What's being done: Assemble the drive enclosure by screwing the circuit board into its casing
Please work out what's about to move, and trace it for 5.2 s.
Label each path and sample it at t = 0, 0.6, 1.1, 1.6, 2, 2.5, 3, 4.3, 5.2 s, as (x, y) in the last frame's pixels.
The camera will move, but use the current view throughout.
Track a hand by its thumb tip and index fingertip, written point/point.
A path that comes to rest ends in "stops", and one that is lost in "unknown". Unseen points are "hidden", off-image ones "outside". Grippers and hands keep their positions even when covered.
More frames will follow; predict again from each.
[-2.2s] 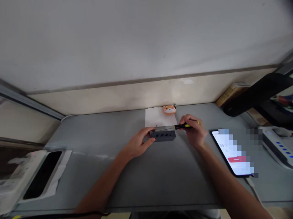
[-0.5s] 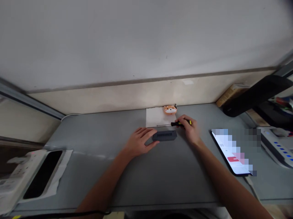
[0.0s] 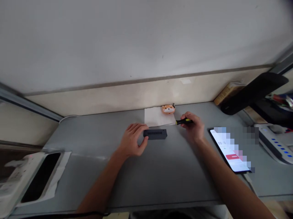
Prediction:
black and yellow screwdriver: (181, 122) (186, 123) (186, 122) (186, 122) (180, 119) (188, 117) (182, 145) (183, 146) (183, 148)
drive enclosure body with circuit board: (155, 134) (157, 134) (156, 134) (157, 133) (158, 134) (157, 135) (159, 138) stops
left hand: (146, 136)/(150, 131) (159, 138)/(163, 128) (159, 137)/(164, 130) (158, 137)/(166, 130) (158, 138)/(165, 130) (153, 135)/(149, 131) (153, 131)/(152, 132) (152, 132)/(154, 132) (158, 144)/(162, 134)
right hand: (184, 116)/(184, 120) (190, 116)/(190, 119) (191, 116)/(190, 120) (190, 115)/(190, 120) (184, 112)/(182, 117) (196, 108)/(191, 114) (176, 137)/(185, 150) (178, 138)/(186, 150) (177, 141)/(185, 153)

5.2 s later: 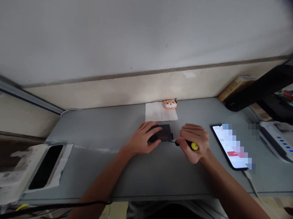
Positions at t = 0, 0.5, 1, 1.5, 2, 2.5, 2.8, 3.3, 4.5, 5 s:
black and yellow screwdriver: (184, 144) (183, 143) (177, 144) (167, 149) (183, 142) (186, 143) (168, 146) (180, 135) (188, 127) (190, 123)
left hand: (158, 139)/(163, 130) (157, 140)/(163, 131) (147, 142)/(160, 129) (148, 142)/(160, 129) (152, 140)/(162, 130) (152, 140)/(163, 131) (142, 135)/(155, 125) (159, 137)/(158, 139) (155, 128)/(155, 130) (153, 116)/(154, 117)
right hand: (177, 138)/(185, 149) (178, 136)/(187, 148) (172, 138)/(177, 150) (164, 145)/(169, 156) (179, 134)/(185, 147) (182, 133)/(186, 146) (165, 140)/(167, 151) (185, 124)/(178, 135) (194, 116)/(187, 126) (197, 114)/(189, 123)

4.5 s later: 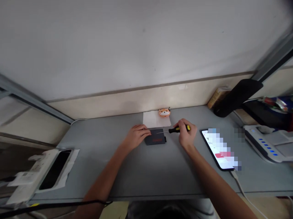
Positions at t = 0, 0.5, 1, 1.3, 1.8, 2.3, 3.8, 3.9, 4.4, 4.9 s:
black and yellow screwdriver: (175, 130) (178, 127) (182, 126) (177, 128) (179, 128) (180, 127) (168, 140) (168, 140) (173, 136) (177, 130)
drive enclosure body with circuit board: (155, 138) (155, 138) (155, 138) (155, 138) (155, 138) (154, 142) (147, 144) (148, 143) (150, 144) (147, 144)
dark gray enclosure cover: (155, 136) (155, 136) (155, 136) (155, 136) (155, 136) (155, 140) (147, 143) (148, 142) (150, 142) (147, 142)
left hand: (150, 133)/(151, 135) (149, 123)/(150, 124) (142, 122)/(144, 119) (141, 121)/(143, 121) (147, 123)/(149, 125) (151, 142)/(156, 135) (150, 135)/(153, 137) (153, 141)/(157, 140) (159, 151)/(158, 147) (151, 131)/(152, 132)
right hand: (179, 121)/(174, 130) (182, 119)/(177, 127) (188, 117)/(182, 125) (182, 119)/(177, 127) (183, 119)/(178, 127) (185, 119)/(179, 127) (167, 129)/(167, 142) (166, 129)/(167, 142) (174, 125)/(173, 136) (181, 120)/(177, 129)

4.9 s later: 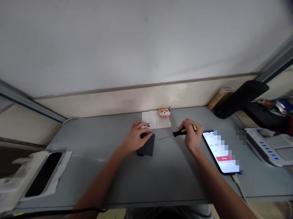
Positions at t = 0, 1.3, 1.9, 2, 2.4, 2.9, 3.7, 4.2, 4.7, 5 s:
black and yellow screwdriver: (179, 132) (178, 137) (161, 144) (165, 142) (178, 132) (171, 136) (165, 126) (165, 122) stops
drive enclosure body with circuit board: (146, 145) (152, 143) (154, 141) (153, 141) (153, 140) (156, 141) stops
dark gray enclosure cover: (146, 144) (152, 141) (153, 137) (158, 136) (169, 133) (166, 137) stops
left hand: (151, 131)/(152, 133) (149, 152)/(151, 136) (156, 153)/(154, 130) (155, 153)/(154, 129) (152, 150)/(153, 131) (156, 149)/(157, 132) (159, 145)/(159, 139) stops
right hand: (184, 121)/(180, 131) (178, 127)/(179, 139) (162, 137)/(161, 146) (164, 134)/(164, 144) (182, 124)/(178, 132) (173, 128)/(171, 138) (169, 117)/(162, 121) (170, 111)/(165, 119) (172, 109)/(166, 119) (169, 112)/(168, 119)

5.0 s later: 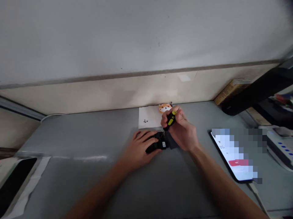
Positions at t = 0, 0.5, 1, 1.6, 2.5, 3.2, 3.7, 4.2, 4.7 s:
right hand: (177, 108)/(174, 117) (179, 107)/(175, 116) (181, 108)/(175, 119) (176, 114)/(170, 125) (179, 114)/(171, 125) (181, 104)/(171, 115) (181, 108)/(172, 118) (178, 110)/(170, 120) (177, 112)/(169, 119)

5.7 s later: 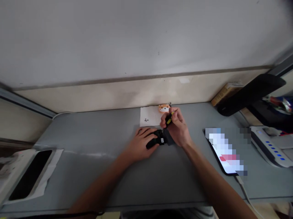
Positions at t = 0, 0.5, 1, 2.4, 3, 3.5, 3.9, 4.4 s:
black and yellow screwdriver: (168, 121) (167, 122) (168, 125) (167, 126) (165, 127) stops
right hand: (174, 111)/(170, 116) (169, 115)/(167, 118) (176, 112)/(168, 122) (172, 115)/(165, 124) (172, 116)/(164, 126) (171, 118)/(163, 127) (171, 117)/(163, 127) (173, 117)/(164, 128)

